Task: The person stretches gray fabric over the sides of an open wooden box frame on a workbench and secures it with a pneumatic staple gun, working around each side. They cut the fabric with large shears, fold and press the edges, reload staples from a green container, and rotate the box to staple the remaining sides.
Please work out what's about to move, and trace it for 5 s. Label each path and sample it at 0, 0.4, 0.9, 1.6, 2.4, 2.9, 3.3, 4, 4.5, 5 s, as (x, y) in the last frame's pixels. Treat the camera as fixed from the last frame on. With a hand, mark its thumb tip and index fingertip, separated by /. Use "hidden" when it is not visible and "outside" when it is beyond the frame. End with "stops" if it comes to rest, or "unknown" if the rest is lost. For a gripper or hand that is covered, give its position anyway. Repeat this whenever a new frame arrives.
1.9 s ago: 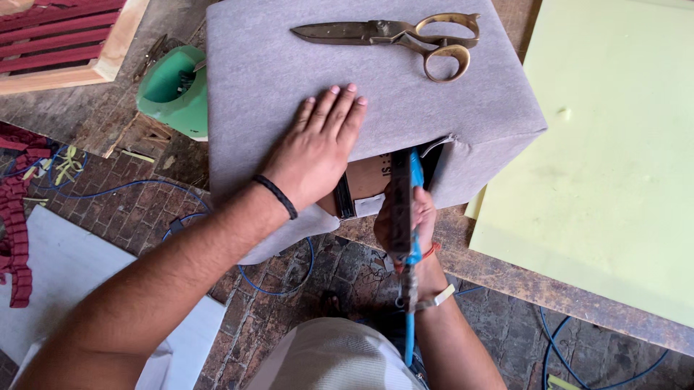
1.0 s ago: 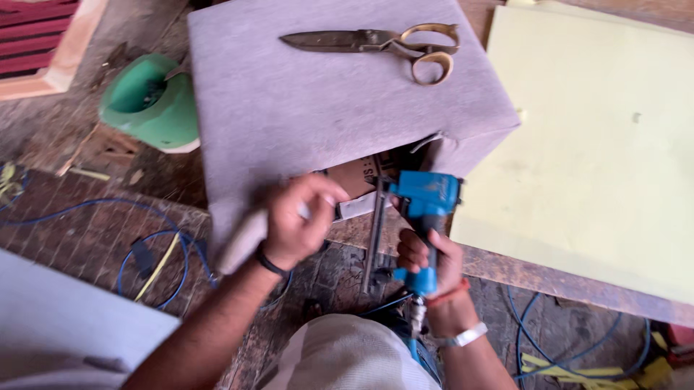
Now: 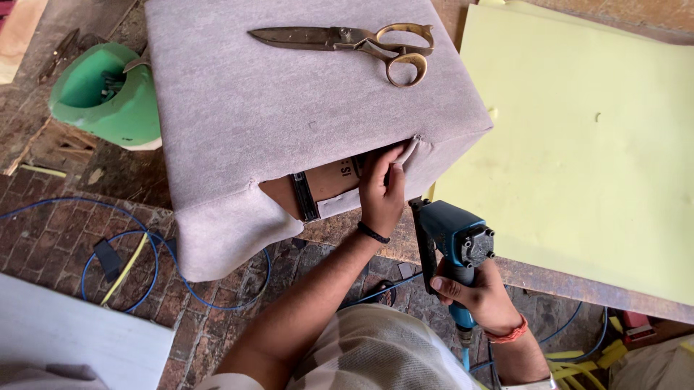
blue pneumatic staple gun: (453, 251) (458, 238) (428, 238) (415, 246) (366, 249) (346, 219) (357, 211) (359, 215) (393, 253) (516, 211)
left hand: (403, 164)/(402, 148) (400, 146)/(401, 143) (449, 168)/(449, 143) (444, 161)/(443, 144) (362, 265)/(356, 261) (329, 231)/(329, 225) (368, 196)/(370, 191) (375, 212)/(379, 208) (337, 268)/(342, 273) (367, 248)/(376, 248)
right hand: (435, 281)/(440, 279) (444, 279)/(450, 249) (421, 269)/(433, 202) (412, 269)/(436, 237) (398, 239)/(338, 233) (395, 204)/(349, 186) (401, 195)/(363, 174) (396, 194)/(361, 175) (418, 237)/(365, 234) (512, 192)/(522, 210)

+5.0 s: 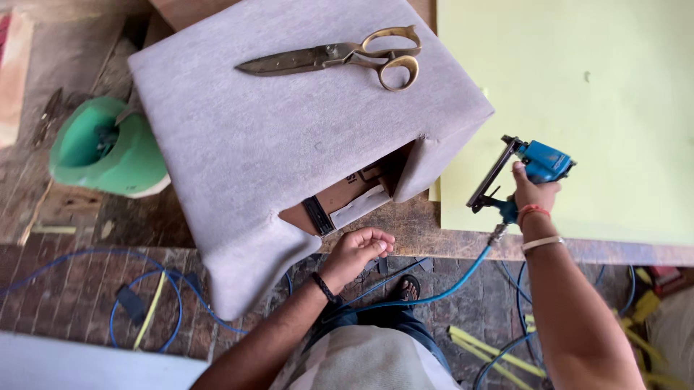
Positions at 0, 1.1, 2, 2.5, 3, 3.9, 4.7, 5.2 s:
large brass-handled shears: (338, 55) (331, 48) (537, 161) (533, 185) (535, 195) stops
wooden box covered in gray fabric: (304, 135) (304, 135) (304, 135) (304, 135) (302, 141) (353, 72) (307, 115) (314, 107)
left hand: (383, 244)/(392, 241) (363, 232)/(363, 223) (381, 267)/(384, 259) (318, 268)/(319, 245) (293, 232)/(289, 232) (412, 96)/(377, 79) (366, 103)/(352, 80) (409, 146)/(405, 85)
right hand: (515, 161)/(527, 177) (366, 67)/(344, 39) (532, 196)/(531, 186) (515, 205)/(521, 198) (385, 232)/(384, 229) (399, 218)/(426, 148) (435, 146)/(401, 146) (398, 157)/(397, 166)

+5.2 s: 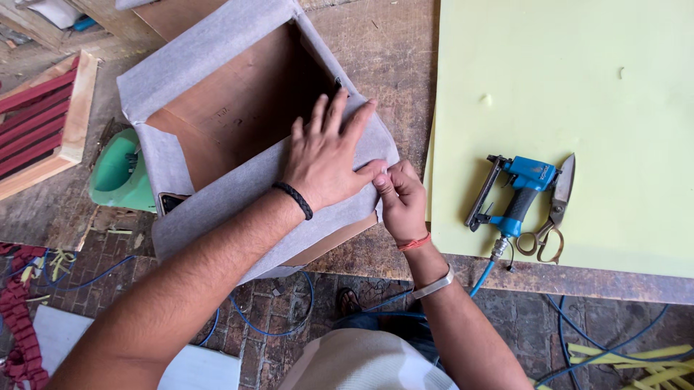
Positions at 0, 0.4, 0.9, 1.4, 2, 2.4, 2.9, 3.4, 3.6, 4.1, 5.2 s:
blue pneumatic staple gun: (515, 196) (516, 195) (478, 204) (402, 222) (401, 219) (276, 142) (208, 187) stops
wooden box covered in gray fabric: (255, 135) (253, 139) (258, 140) (257, 144) (256, 151) (230, 146) (241, 167) (234, 167) (242, 161) (235, 156) (243, 147)
left hand: (379, 165)/(369, 100) (379, 175)/(369, 105) (375, 181)/(381, 111) (361, 151)/(382, 108) (296, 190)/(295, 130) (192, 266)/(188, 201) (246, 262)/(224, 230) (251, 261)/(232, 240) (250, 257)/(235, 241) (228, 259)/(212, 246) (261, 247)/(202, 212)
right hand: (373, 175)/(378, 185) (495, 203)/(530, 195) (466, 198)/(485, 191) (386, 237)/(388, 231) (392, 236)/(393, 240) (330, 178)/(303, 110) (276, 201)/(246, 161) (254, 283)/(263, 270) (264, 263)/(268, 274) (264, 250)/(269, 262) (296, 239)/(291, 232)

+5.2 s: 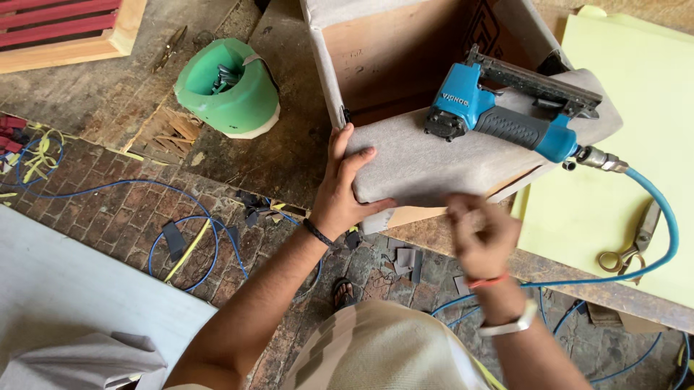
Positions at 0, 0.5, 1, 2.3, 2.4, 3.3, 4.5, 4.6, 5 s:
blue pneumatic staple gun: (510, 110) (502, 130) (418, 249) (450, 246) (474, 244) (489, 238) (557, 249) (588, 240) (472, 87)
wooden box covered in gray fabric: (450, 97) (450, 108) (455, 115) (432, 99) stops
left hand: (394, 202)/(370, 149) (391, 201)/(366, 150) (386, 200)/(365, 150) (381, 157)/(385, 107) (415, 128)/(413, 104) (463, 176)/(514, 143) (481, 168)/(517, 124) (495, 154)/(509, 122) (412, 121)/(403, 55)
right hand: (458, 202)/(448, 194) (466, 164)/(519, 112) (412, 272)/(415, 265) (428, 267)/(437, 260) (443, 257)/(444, 262) (452, 248)/(456, 241) (509, 242)/(505, 219) (535, 228)/(521, 202) (447, 81)/(440, 85)

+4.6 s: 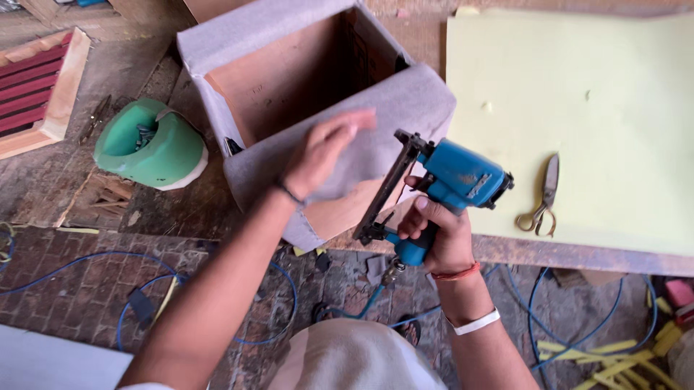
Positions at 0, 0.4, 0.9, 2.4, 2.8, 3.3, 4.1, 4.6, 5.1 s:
blue pneumatic staple gun: (439, 193) (321, 88) (315, 96) (247, 106) (249, 108) (248, 107) (381, 177) (455, 229) (438, 221)
strip of staples: hidden hidden hidden hidden (145, 141) (111, 118) (293, 163) hidden hidden
left hand: (372, 141)/(379, 112) (293, 129)/(266, 75) (279, 161)/(273, 146) (181, 152)/(175, 151) (159, 139)/(146, 138) (119, 112)/(119, 113) (291, 168)/(295, 154) (387, 206)/(410, 242) (333, 98)/(329, 81)
right hand: (419, 198)/(409, 179) (310, 89)/(309, 94) (310, 83)/(309, 86) (234, 104)/(242, 97) (234, 107)/(242, 99) (234, 104)/(236, 92) (380, 178)/(379, 146) (449, 236)/(435, 207) (421, 244)/(420, 241)

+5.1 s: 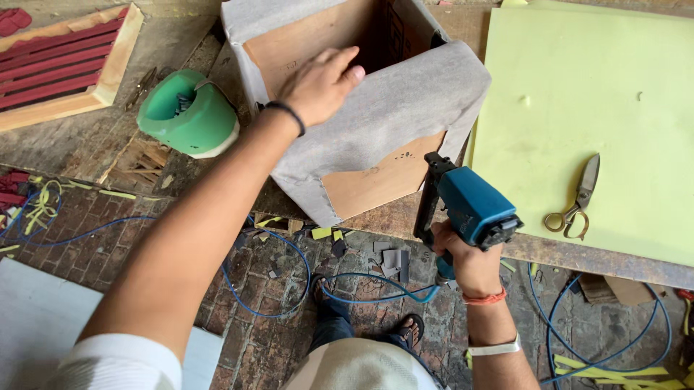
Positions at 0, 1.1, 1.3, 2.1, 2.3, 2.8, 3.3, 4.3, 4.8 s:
blue pneumatic staple gun: (464, 211) (442, 183) (425, 183) (374, 204) (355, 206) (358, 214) (375, 212) (441, 195) (399, 194)
left hand: (366, 75)/(363, 57) (384, 158)/(427, 106) (380, 155)/(430, 104) (392, 116)/(409, 90) (394, 118)/(410, 94) (391, 114)/(409, 102) (391, 112)/(410, 105) (377, 96)/(398, 96) (376, 90)/(395, 92)
right hand: (444, 234)/(442, 231) (423, 201)/(423, 192) (412, 202)/(415, 190) (363, 227)/(367, 224) (349, 228)/(356, 225) (347, 236)/(357, 233) (356, 230)/(361, 228) (423, 212)/(421, 192) (388, 215)/(390, 206)

